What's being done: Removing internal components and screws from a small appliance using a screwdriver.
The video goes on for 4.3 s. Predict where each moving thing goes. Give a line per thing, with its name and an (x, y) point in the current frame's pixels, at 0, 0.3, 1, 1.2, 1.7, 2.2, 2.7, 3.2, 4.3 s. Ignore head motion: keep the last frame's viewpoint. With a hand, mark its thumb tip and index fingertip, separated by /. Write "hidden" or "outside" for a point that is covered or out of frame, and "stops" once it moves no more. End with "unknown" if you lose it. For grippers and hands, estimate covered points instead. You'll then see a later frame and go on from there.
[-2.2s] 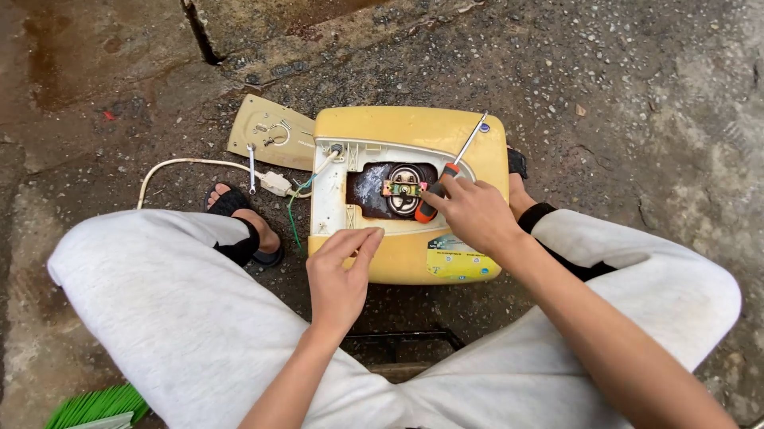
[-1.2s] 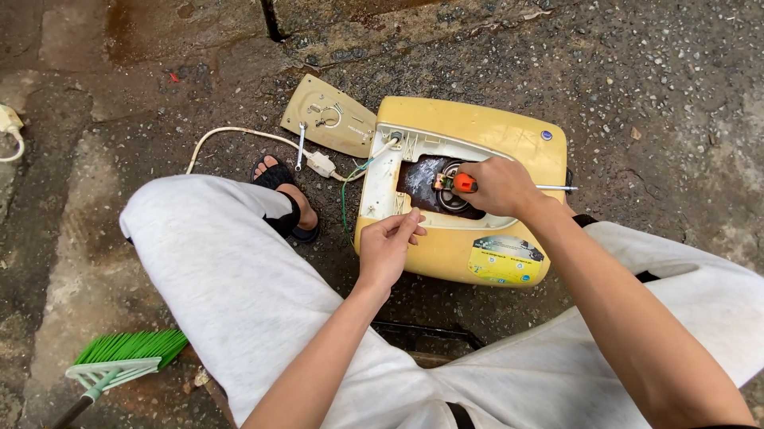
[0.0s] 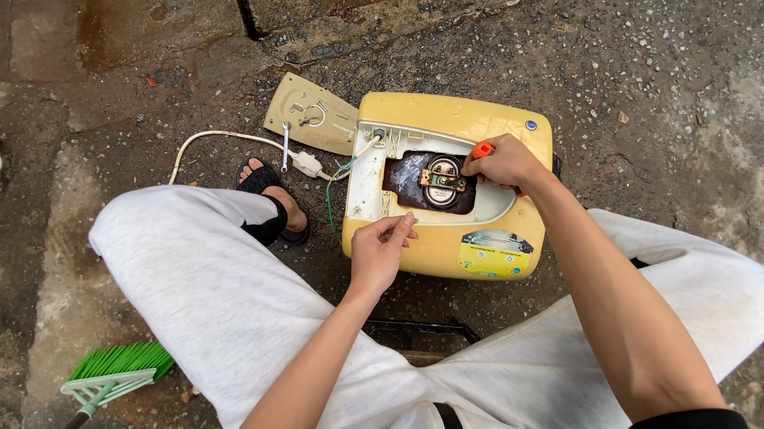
orange and black screwdriver: (487, 155) (486, 156) (495, 160) (503, 199) (489, 244) (516, 230) (501, 195) (505, 195) (522, 188)
left hand: (411, 218)/(415, 223) (413, 220)/(416, 225) (415, 222)/(419, 227) (427, 233)/(429, 236) (459, 246)/(452, 252) (470, 208)/(452, 214) (459, 201)/(449, 186) (438, 188)/(435, 184) (472, 193)/(465, 199)
right hand: (470, 173)/(469, 168) (466, 173)/(464, 167) (476, 169)/(483, 173) (475, 207)/(483, 208) (463, 260)/(467, 264) (471, 217)/(476, 232) (476, 208)/(492, 217) (481, 212)/(488, 219) (491, 194)/(488, 192)

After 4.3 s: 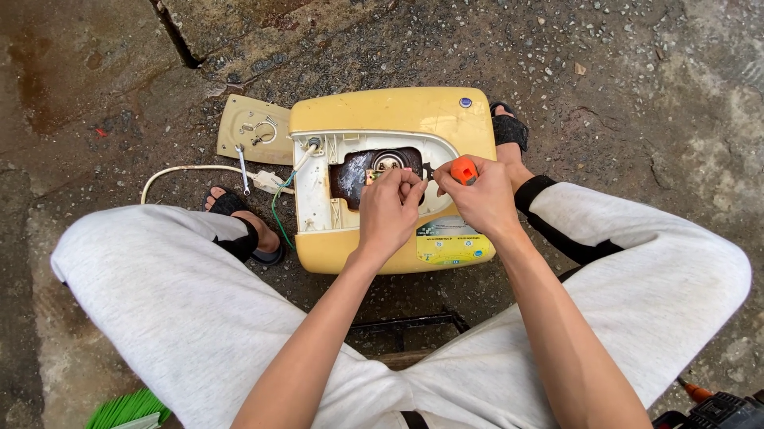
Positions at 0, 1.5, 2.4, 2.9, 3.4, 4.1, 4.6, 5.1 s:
orange and black screwdriver: (463, 173) (452, 172) (487, 177) (492, 171) (489, 166) (482, 167) (449, 171) (430, 152)
small dark screw: (427, 172) (422, 184) (421, 200) (427, 184) (427, 184) (426, 183) (417, 180) (413, 171)
left hand: (424, 184)/(418, 190) (424, 191)/(425, 194) (415, 189)/(420, 195) (419, 197)/(425, 202) (418, 197)/(424, 202) (419, 196)/(424, 201) (414, 192)/(419, 198) (405, 184)/(411, 189)
right hand: (441, 182)/(438, 180) (430, 186)/(431, 190) (528, 129)/(533, 146) (542, 139)/(545, 151) (538, 134)/(541, 145) (527, 138)/(530, 149) (464, 140)/(481, 124) (446, 153)/(445, 118)

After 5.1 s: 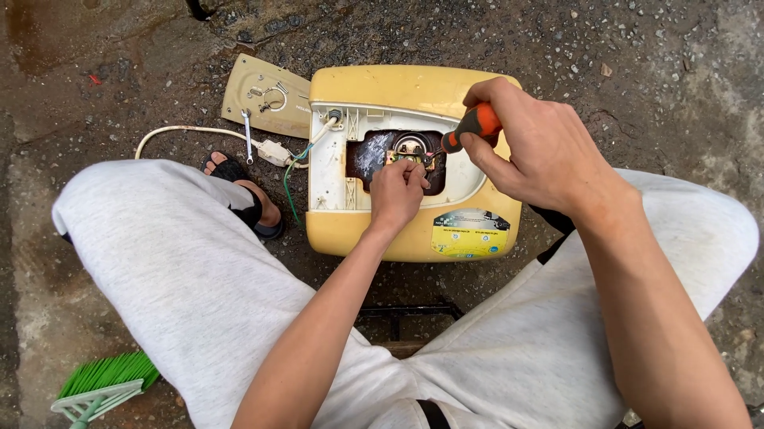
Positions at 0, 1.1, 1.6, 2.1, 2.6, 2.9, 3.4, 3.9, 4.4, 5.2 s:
orange and black screwdriver: (460, 137) (472, 141) (464, 104) (465, 114) (447, 120) (443, 112) (447, 128) (445, 140) (428, 137) (444, 138)
left hand: (419, 171)/(423, 176) (425, 168)/(430, 178) (427, 168)/(431, 183) (430, 167)/(434, 184) (429, 169)/(431, 188) (429, 170)/(432, 188) (428, 174)/(433, 188) (429, 175)/(432, 185) (430, 173)/(429, 188) (431, 177)/(433, 192)
right hand: (477, 139)/(481, 101) (488, 151)/(492, 127) (490, 147)/(493, 119) (483, 135)/(480, 100) (420, 117)/(490, 119) (422, 127)/(423, 100) (446, 131)/(481, 111) (482, 150)/(470, 121) (445, 139)/(451, 119) (432, 138)/(485, 139)

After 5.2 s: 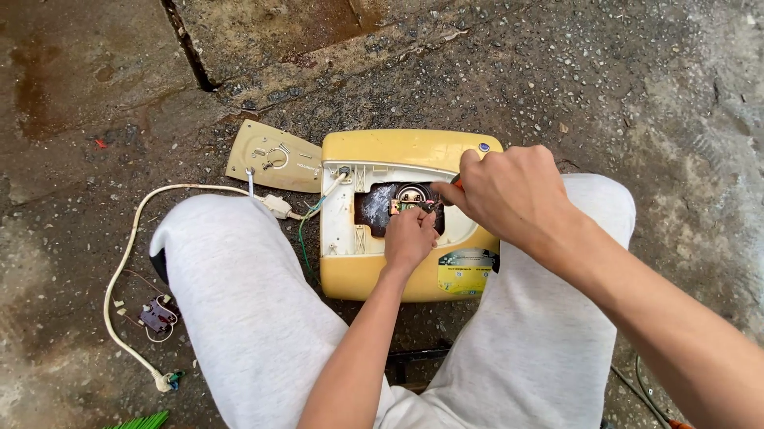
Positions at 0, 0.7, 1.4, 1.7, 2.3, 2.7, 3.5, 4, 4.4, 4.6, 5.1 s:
orange and black screwdriver: (455, 185) (434, 199) (495, 186) (509, 192) (543, 229) (521, 235) (549, 237) (511, 224) (504, 230) (498, 226) (483, 215)
small dark screw: hidden hidden (430, 200) (430, 200) (464, 184) (432, 199) (466, 191) (448, 192) (447, 208) (448, 210) (432, 207)
left hand: (432, 219)/(434, 232) (432, 217)/(434, 229) (431, 214)/(432, 230) (432, 212)/(433, 231) (436, 202)/(425, 205) (497, 219)/(494, 199) (469, 221)/(468, 205) (435, 316)/(427, 330) (410, 328)/(402, 333) (421, 247)/(413, 250) (425, 219)/(417, 216)
right hand: (445, 185)/(490, 184) (431, 177)/(466, 172) (498, 195)/(515, 180) (516, 200)/(533, 192) (560, 238)/(543, 240) (535, 252)/(524, 238) (564, 252)/(550, 239) (517, 235)/(529, 230) (510, 241)/(526, 234) (513, 239)/(520, 227) (497, 226)/(496, 212)

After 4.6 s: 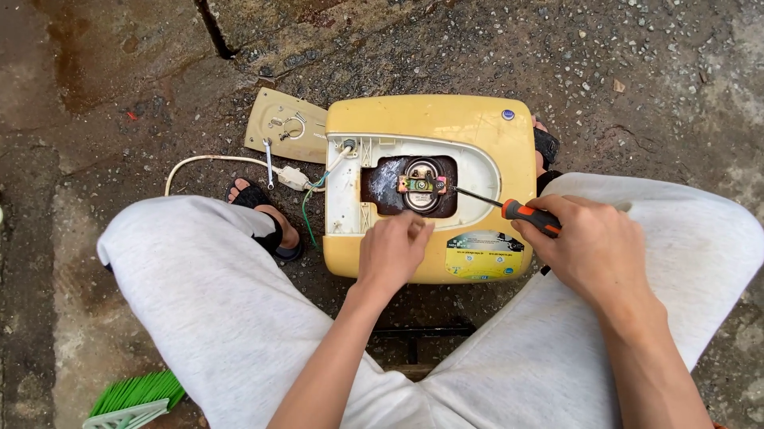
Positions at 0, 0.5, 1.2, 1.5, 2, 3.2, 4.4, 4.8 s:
orange and black screwdriver: (512, 210) (497, 196) (497, 195) (495, 196) hidden (446, 170) (468, 169) (452, 192)
small dark screw: (456, 189) (442, 184) (436, 181) (436, 182) hidden (432, 186) (426, 188) (421, 189)
left hand: (427, 227)/(420, 230) (435, 196)/(428, 193) (436, 193)/(430, 199) (435, 193)/(431, 194) (442, 195)/(433, 199) stops
right hand: (528, 225)/(539, 211) (512, 210)/(512, 193) (514, 209)/(521, 189) (513, 210)/(515, 191) (458, 159)/(466, 173) (476, 164)/(480, 158) (472, 181)/(494, 192) (492, 194)/(479, 187)

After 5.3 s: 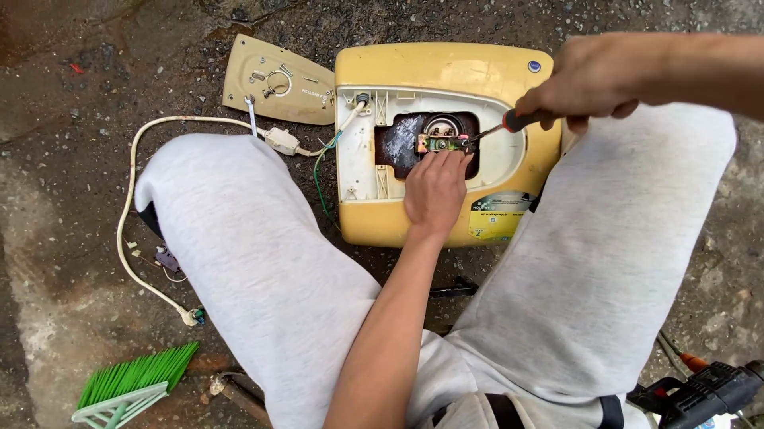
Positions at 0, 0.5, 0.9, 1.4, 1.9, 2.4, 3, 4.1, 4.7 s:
orange and black screwdriver: (514, 119) (498, 139) (494, 127) (493, 119) (503, 117) (486, 139) (514, 111) (487, 135) (493, 132)
right hand: (515, 109)/(559, 139) (549, 129)/(519, 127) (518, 127)/(537, 107) (528, 94)/(528, 92) (506, 129)/(567, 129) (524, 134)/(523, 130) (516, 112)/(547, 108) (530, 116)/(525, 114) (526, 126)/(539, 120)

